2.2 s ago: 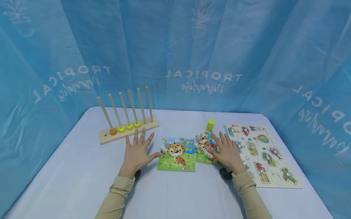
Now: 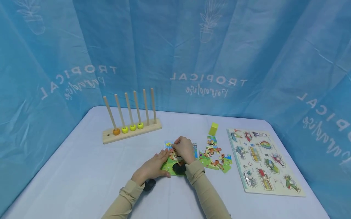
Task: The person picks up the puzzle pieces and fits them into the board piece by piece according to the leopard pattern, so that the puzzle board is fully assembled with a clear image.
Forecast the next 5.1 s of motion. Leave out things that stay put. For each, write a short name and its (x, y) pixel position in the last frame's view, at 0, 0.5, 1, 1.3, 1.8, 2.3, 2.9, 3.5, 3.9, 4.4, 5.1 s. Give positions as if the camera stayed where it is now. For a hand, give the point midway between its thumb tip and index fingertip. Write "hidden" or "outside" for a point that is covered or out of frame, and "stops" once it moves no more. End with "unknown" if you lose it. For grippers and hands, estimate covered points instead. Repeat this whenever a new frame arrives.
puzzle piece with leopard forehead: (212, 143) (212, 143) (211, 143) (211, 142) (216, 146) (217, 147) (215, 150) (194, 144) (181, 148) stops
right hand: (170, 144) (168, 141) (204, 136) (203, 140) (211, 146) (211, 146) (211, 150) (195, 140) (179, 146) (177, 145) (174, 147)

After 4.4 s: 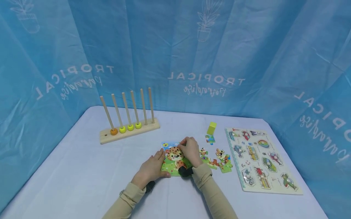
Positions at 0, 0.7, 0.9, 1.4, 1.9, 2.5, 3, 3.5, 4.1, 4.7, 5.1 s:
puzzle piece with blue sky and leaves: (210, 139) (210, 139) (210, 139) (210, 139) (211, 140) (200, 144) (190, 147) stops
right hand: (175, 145) (172, 146) (171, 146) (190, 138) (208, 139) (198, 140) (186, 145) (191, 140) (197, 148) (198, 151) (199, 148)

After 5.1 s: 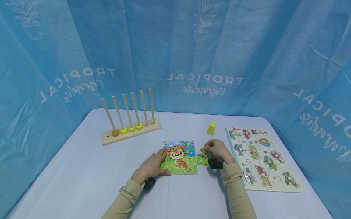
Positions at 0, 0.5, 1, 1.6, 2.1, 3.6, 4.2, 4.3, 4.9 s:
puzzle piece with leopard cheek and grass: (205, 150) (177, 154) (172, 155) stops
green grass corner puzzle piece: (202, 161) (202, 161) (202, 161) (202, 161) (202, 161) (203, 159) (201, 150) (199, 148) (174, 163)
right hand: (199, 148) (179, 150) (171, 153) (170, 154) (169, 155) (196, 159) (195, 151) (193, 148) (172, 160)

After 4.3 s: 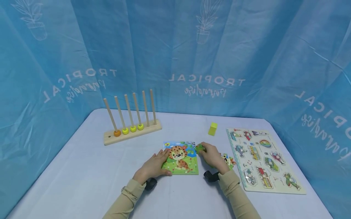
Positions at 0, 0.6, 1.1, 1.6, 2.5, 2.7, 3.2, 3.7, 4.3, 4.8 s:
green grass corner puzzle piece: (200, 149) (175, 164) (172, 167) stops
puzzle piece with leopard paws: (213, 162) (213, 162) (213, 162) (211, 160) (206, 157) (204, 155) (204, 148) (187, 158) (181, 165) (180, 167)
right hand: (194, 149) (173, 161) (168, 163) (185, 154) (201, 156) (199, 153) (199, 146) (184, 155) (174, 163) (175, 163)

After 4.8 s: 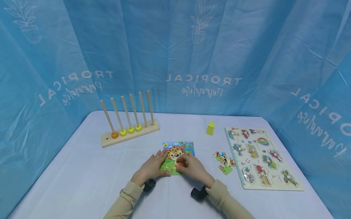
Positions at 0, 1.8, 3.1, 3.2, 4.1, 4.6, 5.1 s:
puzzle piece with leopard face: (220, 156) (212, 151) (175, 153) (175, 154) (177, 156) stops
right hand: (174, 163) (204, 148) (170, 148) (170, 149) (172, 150) (188, 145) (212, 152)

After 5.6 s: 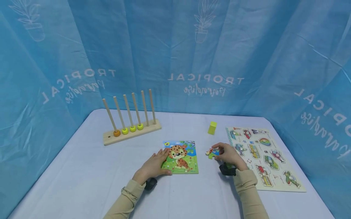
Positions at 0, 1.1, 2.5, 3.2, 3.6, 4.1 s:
blue and green edge puzzle piece: (213, 153) (190, 154) (190, 155) (189, 156) stops
right hand: (209, 152) (188, 150) (184, 149) (181, 154) (185, 149) (218, 152)

